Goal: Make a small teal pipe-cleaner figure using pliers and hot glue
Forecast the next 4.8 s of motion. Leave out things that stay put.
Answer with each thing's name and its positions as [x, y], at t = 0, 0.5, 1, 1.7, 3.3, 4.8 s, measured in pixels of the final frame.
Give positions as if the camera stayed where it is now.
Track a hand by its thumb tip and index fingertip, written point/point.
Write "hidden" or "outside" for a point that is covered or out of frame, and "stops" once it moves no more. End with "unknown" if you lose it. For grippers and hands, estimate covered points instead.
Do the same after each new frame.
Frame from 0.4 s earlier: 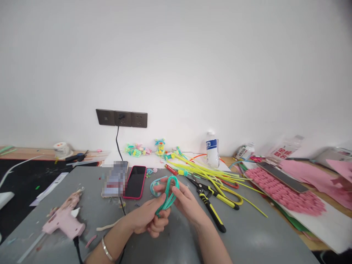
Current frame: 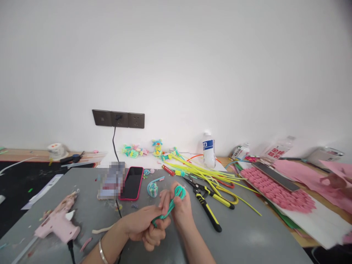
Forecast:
bundle of teal pipe cleaners: [171, 205] [170, 209] [168, 195] [162, 213] [158, 195] [165, 196]
black and yellow pliers: [203, 194] [203, 194] [203, 194] [203, 194] [210, 203] hidden
left hand: [168, 202]/[156, 224] [171, 207]/[162, 224] [168, 198]/[163, 214] [168, 198]/[171, 213] [165, 194]/[163, 202] [161, 201]/[167, 194]
right hand: [177, 195]/[172, 198] [182, 178]/[176, 181] [175, 183]/[168, 180] [170, 188]/[165, 187] [219, 230]/[210, 218] unknown

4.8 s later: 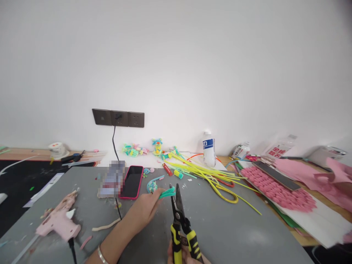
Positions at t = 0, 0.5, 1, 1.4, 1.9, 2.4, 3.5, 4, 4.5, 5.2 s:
bundle of teal pipe cleaners: [164, 194] [164, 194] [161, 190] [163, 210] [166, 217] [180, 200] [192, 190] [189, 182] stops
single teal pipe cleaner piece: hidden hidden hidden hidden hidden hidden [167, 184] [161, 170] [167, 177] [171, 180]
left hand: [160, 200]/[166, 193] [156, 198]/[163, 193] [160, 197]/[165, 195] [174, 211]/[175, 211] [176, 215]/[176, 223] [173, 205]/[172, 216] [162, 190]/[160, 201] [163, 190]/[164, 197] [164, 193]/[165, 200] [166, 199]/[163, 200]

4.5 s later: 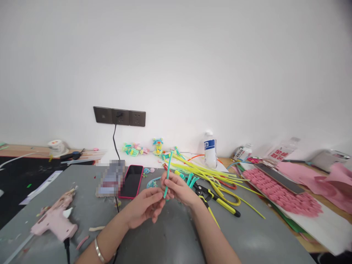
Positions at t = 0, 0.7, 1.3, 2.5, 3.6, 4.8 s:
single teal pipe cleaner piece: [168, 175] [172, 179] [172, 179] [168, 179] [169, 198] [168, 191]
left hand: [165, 192]/[166, 200] [167, 198]/[164, 199] [167, 200]/[161, 203] [153, 179]/[151, 186] [172, 228]/[169, 226] [155, 185]/[152, 194]
right hand: [164, 179]/[164, 183] [165, 186]/[164, 188] [166, 188]/[166, 188] [162, 181]/[161, 182] [167, 213]/[166, 211] [154, 193]/[157, 196]

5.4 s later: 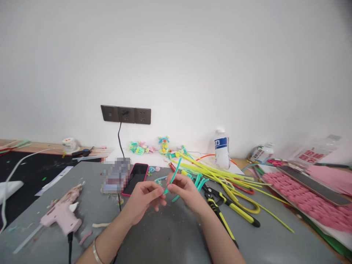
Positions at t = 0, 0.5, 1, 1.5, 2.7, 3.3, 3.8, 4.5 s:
single teal pipe cleaner piece: [173, 177] [164, 188] [167, 186] [166, 185] [171, 190] [171, 185] [172, 193] [173, 186]
left hand: [166, 189]/[164, 195] [174, 208]/[172, 213] [175, 207]/[172, 216] [173, 204]/[171, 212] [159, 180]/[162, 184] [160, 182]/[159, 186] [172, 208]/[170, 215] [169, 194]/[161, 202]
right hand: [166, 185]/[167, 187] [166, 203]/[168, 204] [165, 197]/[169, 198] [163, 198]/[170, 199] [159, 188]/[163, 194] [161, 187]/[162, 188] [169, 203]/[169, 204] [165, 189]/[169, 190]

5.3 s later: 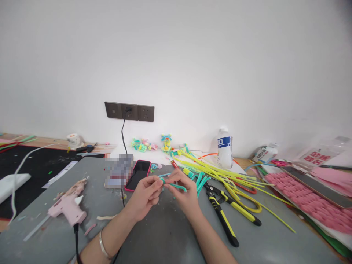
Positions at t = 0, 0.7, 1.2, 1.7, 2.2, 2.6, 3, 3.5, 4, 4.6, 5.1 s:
single teal pipe cleaner piece: [174, 186] [175, 186] [171, 184] [169, 186] [175, 189] [173, 190] [173, 190] [167, 184] [163, 186] [164, 185] [165, 184]
left hand: [164, 179]/[158, 189] [175, 197]/[170, 206] [165, 179]/[162, 189] [162, 177]/[160, 188] [174, 195]/[169, 203] [176, 199]/[168, 205] [176, 200]/[168, 204] [168, 185]/[162, 193] [164, 179]/[161, 183] stops
right hand: [164, 183]/[165, 185] [170, 194]/[171, 196] [167, 183]/[168, 187] [162, 183]/[164, 186] [171, 194]/[170, 193] [171, 193]/[171, 195] [171, 195]/[172, 198] [168, 183]/[170, 186] [166, 187]/[162, 192] [163, 185]/[164, 186] [167, 183]/[166, 185]

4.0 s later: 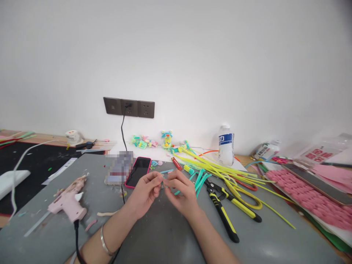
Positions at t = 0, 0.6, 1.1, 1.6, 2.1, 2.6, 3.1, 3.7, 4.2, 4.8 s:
single teal pipe cleaner piece: [163, 183] [164, 182] [166, 181] [170, 197] [168, 188] [166, 181] [164, 177] [163, 181] [170, 178] [181, 170]
left hand: [164, 176]/[161, 180] [164, 175]/[159, 181] [165, 176]/[161, 182] [174, 202]/[171, 209] [175, 195]/[165, 198] [170, 183]/[163, 192] [167, 178]/[162, 188] [169, 183]/[158, 192] [166, 177]/[166, 187] [158, 169]/[162, 170]
right hand: [167, 184]/[162, 189] [164, 182]/[164, 183] [167, 180]/[167, 181] [171, 198]/[169, 199] [169, 188]/[170, 190] [169, 179]/[169, 184] [168, 179]/[164, 181] [160, 190]/[169, 191] [172, 179]/[176, 183] [179, 171]/[188, 178]

